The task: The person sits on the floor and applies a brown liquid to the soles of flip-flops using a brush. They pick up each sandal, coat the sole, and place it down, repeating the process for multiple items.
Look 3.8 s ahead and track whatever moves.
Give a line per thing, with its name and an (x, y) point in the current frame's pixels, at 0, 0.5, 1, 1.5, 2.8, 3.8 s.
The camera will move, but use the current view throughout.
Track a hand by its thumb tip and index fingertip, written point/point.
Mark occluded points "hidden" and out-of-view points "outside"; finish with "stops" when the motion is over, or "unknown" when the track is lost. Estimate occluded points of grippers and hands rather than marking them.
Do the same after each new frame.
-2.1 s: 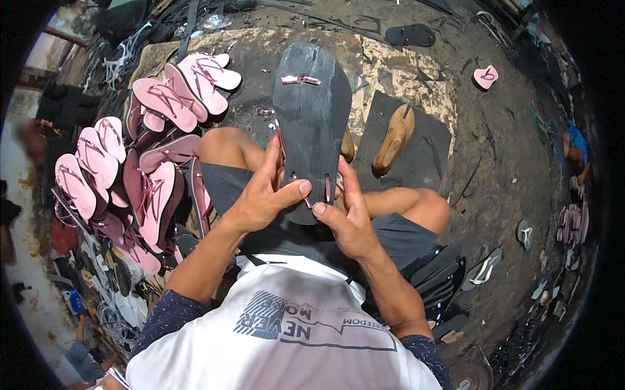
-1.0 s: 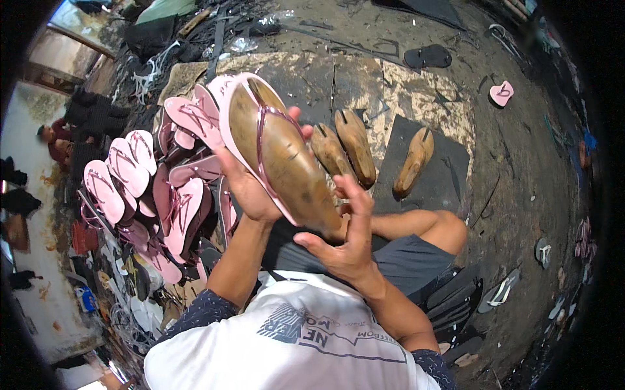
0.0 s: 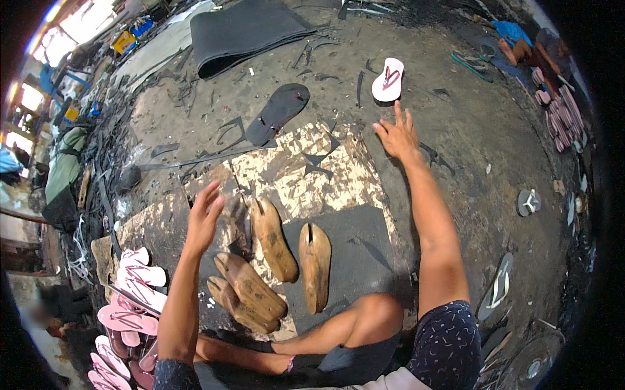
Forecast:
pink flip-flop with black sole: (388, 81) (388, 81) (355, 89) (279, 382) (176, 329) outside
pink flip-flop with black sole: (277, 113) (283, 115) (324, 177) stops
wooden shoe last: (273, 239) (273, 239) (273, 239) (273, 239) (240, 313) outside
left hand: (219, 200)/(217, 184) (263, 132)/(257, 128) (269, 203)/(254, 173) (280, 370)/(277, 354) (182, 341)/(180, 324) outside/(113, 346)
right hand: (377, 127)/(383, 120) (382, 112)/(386, 107) (388, 79)/(386, 65) (282, 363)/(276, 338) (268, 336)/(270, 309) outside

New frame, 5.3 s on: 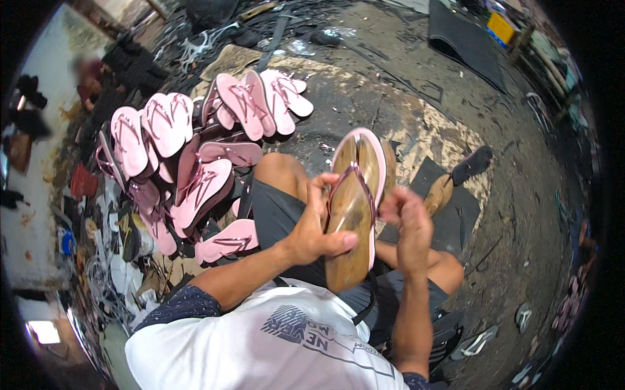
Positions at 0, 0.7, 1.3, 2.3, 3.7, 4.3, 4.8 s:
pink flip-flop with black sole: (359, 195) (341, 196) (354, 175) (335, 150) (184, 178) hidden hidden
pink flip-flop with black sole: (472, 165) (472, 165) (472, 165) (472, 165) (474, 158) (348, 245) (369, 209)
wooden shoe last: (350, 219) (313, 216) hidden (336, 174) (412, 180) stops
left hand: (355, 238)/(339, 178) (290, 242)/(307, 173) (349, 223)/(338, 169) (293, 134)/(355, 128) (186, 166)/(186, 148) (343, 241)/(345, 227) (359, 236)/(352, 182)
right hand: (409, 201)/(394, 189) (372, 253)/(345, 259) (345, 243)/(377, 202) (327, 231)/(378, 196) (450, 159)/(474, 164) (356, 228)/(354, 214) (376, 202)/(376, 199)

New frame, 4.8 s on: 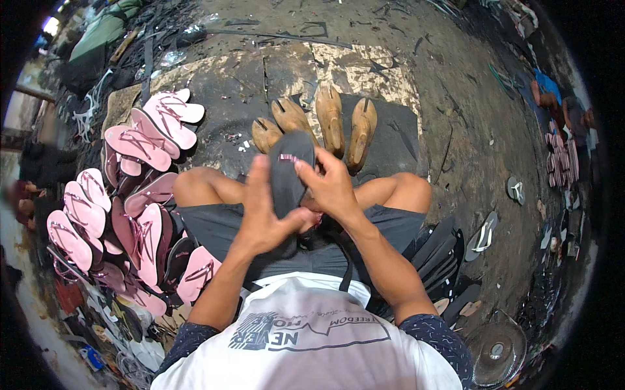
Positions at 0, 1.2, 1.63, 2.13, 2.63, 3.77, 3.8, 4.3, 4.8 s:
pink flip-flop with black sole: (292, 175) (178, 130) (181, 156) (223, 127) (266, 128) (284, 206) (279, 209) (253, 164) (262, 137)
wooden shoe last: (293, 119) (235, 168) (242, 170) (250, 140) (271, 166) (284, 242) (286, 243) (242, 192) hidden
left hand: (299, 205)/(262, 158) (184, 158)/(180, 134) (141, 108)/(173, 75) (236, 135)/(210, 113) (293, 191)/(240, 144) (263, 264)/(261, 249) (260, 263)/(258, 246) (200, 218)/(209, 138) (268, 180)/(255, 145)
right hand: (296, 164)/(297, 160) (263, 224)/(275, 173) (262, 236)/(284, 184) (258, 198)/(276, 154) (266, 154)/(271, 115) (296, 163)/(273, 169) (302, 159)/(278, 166) (307, 183)/(268, 187) (291, 197)/(297, 154)

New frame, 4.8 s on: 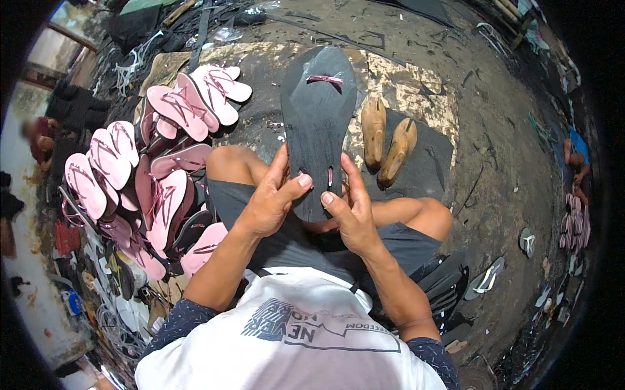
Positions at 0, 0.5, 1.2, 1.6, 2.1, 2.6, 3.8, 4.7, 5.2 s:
pink flip-flop with black sole: (316, 132) (312, 133) (268, 117) (294, 97) (301, 136) (226, 194) hidden hidden hidden
wooden shoe last: (373, 132) (373, 132) (373, 132) (373, 132) (373, 132) (373, 132) (395, 126) (507, 310) (507, 310)
wooden shoe last: (326, 139) (326, 139) (326, 139) (326, 139) (326, 139) (326, 139) (329, 155) (323, 149) (349, 133)
wooden shoe last: hidden hidden (299, 152) (301, 158) (420, 140) (419, 118) (419, 118) (419, 118) (409, 129)
left hand: (308, 174)/(300, 138) (313, 188)/(294, 143) (245, 116)/(291, 103) (250, 122)/(279, 98) (290, 169)/(294, 132) (210, 226)/(206, 197) (314, 143)/(303, 127) (321, 158)/(297, 128) (333, 149)/(324, 131)
right hand: (325, 195)/(338, 156) (324, 181)/(328, 155) (301, 200)/(325, 161) (316, 211)/(339, 168) (413, 145)/(423, 141) (331, 134)/(358, 93) (377, 125)/(361, 132) (508, 232)/(511, 233) (398, 128)/(409, 115)

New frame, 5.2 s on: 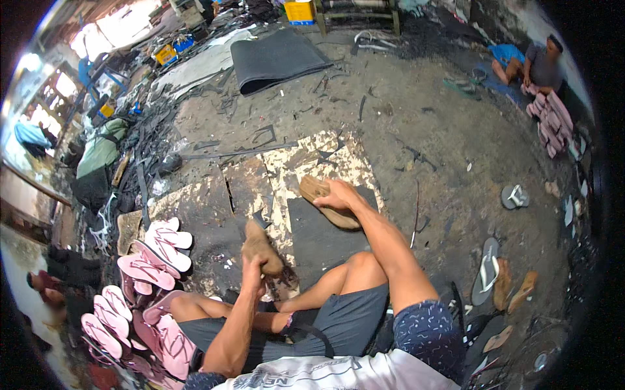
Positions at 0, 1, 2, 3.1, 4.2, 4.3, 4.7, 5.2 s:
yellow plastic glue tub: hidden hidden outside (211, 221) (120, 53) (149, 23) outside outside
black rubber sole piece: hidden hidden outside (302, 118) hidden hidden hidden hidden
left hand: (264, 259)/(255, 245) (136, 375)/(129, 368) outside (185, 252)/(169, 211) (52, 70)/(99, 83) (91, 42)/(132, 51) outside outside
right hand: (319, 206)/(326, 186) (249, 316)/(251, 308) (261, 77)/(255, 54) (329, 130)/(318, 115) outside/(199, 19) outside outside (354, 1)/(359, 9)

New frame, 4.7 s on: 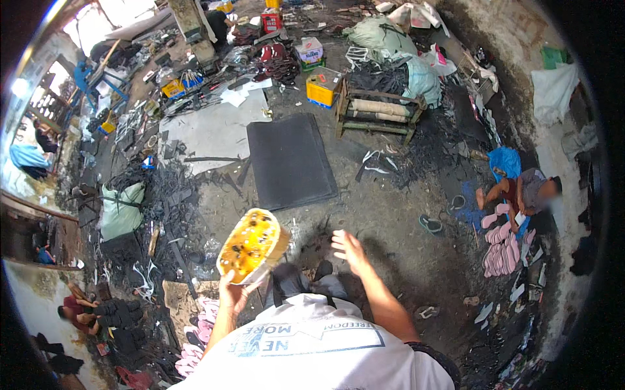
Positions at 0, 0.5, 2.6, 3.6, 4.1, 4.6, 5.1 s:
yellow plastic glue tub: (252, 248) (242, 107) outside outside outside (229, 7) (230, 14)
left hand: (231, 273)/(237, 259) (226, 114)/(225, 116) outside outside outside (233, 5)/(233, 8) (232, 12)/(233, 15)
right hand: (344, 232)/(335, 233) (372, 180)/(372, 184) outside/(366, 1) outside outside outside/(224, 0) (216, 1)/(216, 2)

